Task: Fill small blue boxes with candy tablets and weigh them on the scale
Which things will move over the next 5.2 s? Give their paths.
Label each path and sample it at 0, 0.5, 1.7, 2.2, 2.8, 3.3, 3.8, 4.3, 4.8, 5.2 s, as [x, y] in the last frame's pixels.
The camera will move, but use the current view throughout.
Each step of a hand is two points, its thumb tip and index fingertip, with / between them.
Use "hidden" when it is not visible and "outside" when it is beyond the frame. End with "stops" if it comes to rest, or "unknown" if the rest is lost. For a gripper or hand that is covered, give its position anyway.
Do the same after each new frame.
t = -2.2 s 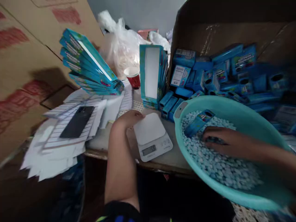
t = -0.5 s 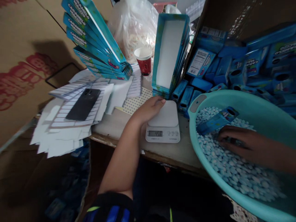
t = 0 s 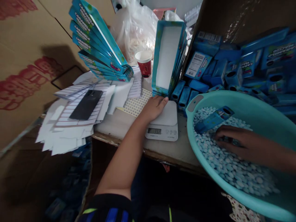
small blue candy box: [214, 120] [214, 120] [214, 120] [214, 120] [214, 120] [214, 120] [214, 120] [214, 120] [214, 120] [210, 108]
handful of candy tablets: hidden hidden hidden hidden hidden hidden hidden hidden [230, 163] [233, 145]
left hand: [167, 97]/[167, 104] [166, 96]/[166, 106] [124, 80]/[131, 84] [165, 145]/[164, 137] [162, 145]/[161, 134] [158, 149]/[159, 134] [164, 160]/[172, 160] [162, 162]/[170, 158] [176, 163]/[191, 159] [219, 115]/[217, 88]
right hand: [216, 142]/[213, 144] [216, 144]/[213, 142] [218, 144]/[215, 144] [219, 144]/[214, 144] [219, 143]/[215, 145] [223, 139]/[214, 138] [224, 168]/[207, 141] [232, 182]/[211, 158] [233, 175]/[220, 167] [232, 154]/[221, 147]

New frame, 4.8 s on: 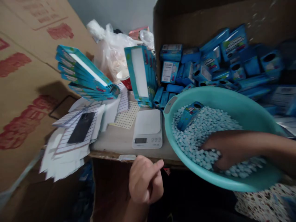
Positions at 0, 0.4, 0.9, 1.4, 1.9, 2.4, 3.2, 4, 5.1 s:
small blue candy box: [190, 115] [189, 107] [192, 111] [193, 113] [194, 113] [192, 114] [192, 113] stops
handful of candy tablets: [212, 154] [208, 136] [234, 106] [213, 100] [211, 102] [207, 105] [203, 108] hidden hidden
left hand: [156, 165]/[164, 158] [194, 112]/[187, 89] [196, 117]/[200, 103] [197, 119]/[202, 107] [196, 119]/[200, 105] [198, 120]/[196, 109] [196, 119]/[196, 108] [194, 112]/[194, 103] [193, 114]/[195, 103]
right hand: [215, 165]/[205, 160] [208, 145]/[200, 141] [219, 94]/[224, 97] [210, 82]/[215, 86] [209, 86]/[213, 94] [213, 81]/[212, 98] [197, 92]/[197, 100] [198, 104]/[203, 110] [203, 108]/[196, 109]

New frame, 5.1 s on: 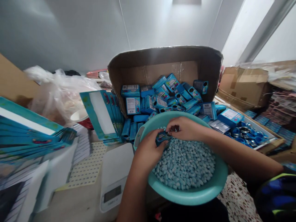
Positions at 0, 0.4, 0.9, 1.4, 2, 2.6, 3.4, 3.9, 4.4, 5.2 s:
small blue candy box: [163, 138] [163, 136] [164, 138] [165, 142] [163, 140] [161, 140] [160, 140] [159, 139] [159, 137] [104, 158]
left hand: [165, 140]/[164, 130] [165, 140]/[164, 130] [166, 142]/[166, 131] [168, 148]/[172, 135] [168, 144]/[170, 133] [169, 142]/[169, 133] [169, 142]/[168, 133] [169, 142]/[167, 133] [170, 141]/[167, 132] [97, 165]/[85, 162]
right hand: [171, 133]/[166, 135] [170, 126]/[166, 127] [168, 135]/[164, 135] [170, 141]/[166, 141] [171, 140]/[168, 140] [168, 138]/[167, 139] [168, 140]/[165, 139] [167, 138]/[162, 136] [167, 138]/[165, 135] [162, 167]/[149, 158]

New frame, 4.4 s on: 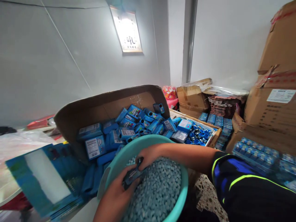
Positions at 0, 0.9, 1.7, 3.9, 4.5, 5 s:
small blue candy box: [132, 175] outside outside outside outside outside
left hand: [139, 176]/[138, 166] outside outside outside outside outside
right hand: [140, 173]/[137, 170] [139, 214]/[123, 211] [149, 205]/[142, 215] [141, 206]/[136, 200] [142, 196]/[144, 197] [132, 194]/[134, 196]

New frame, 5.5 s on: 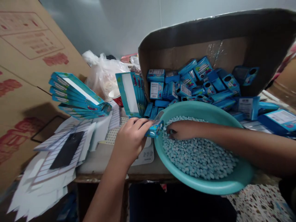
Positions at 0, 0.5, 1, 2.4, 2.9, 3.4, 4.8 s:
small blue candy box: [153, 129] [132, 128] [135, 129] [135, 129] [135, 129] [135, 129] [151, 130]
left hand: [145, 133]/[157, 122] [138, 133]/[132, 128] [116, 129]/[111, 130] [109, 132]/[106, 132] [109, 131]/[106, 132] [110, 131]/[106, 132] [148, 135]/[154, 122]
right hand: [170, 137]/[168, 135] [172, 142]/[169, 137] [174, 141]/[171, 139] [176, 139]/[177, 142] [175, 142]/[176, 143] [181, 146]/[179, 145] [177, 145]/[171, 138]

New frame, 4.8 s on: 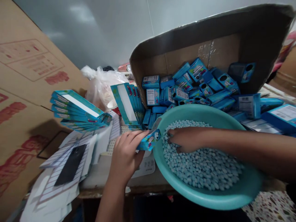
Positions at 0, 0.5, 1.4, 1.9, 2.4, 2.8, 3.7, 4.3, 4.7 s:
small blue candy box: [148, 141] [130, 143] [128, 145] [128, 145] [128, 145] [126, 144] [152, 132] [131, 141] [132, 143]
left hand: [146, 147]/[151, 133] [135, 148]/[129, 140] [93, 157]/[95, 155] unknown
right hand: [178, 153]/[172, 146] [178, 157]/[173, 148] [179, 145]/[176, 149] [179, 149]/[174, 151] [180, 149]/[172, 150] [179, 150]/[171, 150] [176, 150]/[171, 150] [180, 153]/[171, 152] [180, 152]/[176, 153]

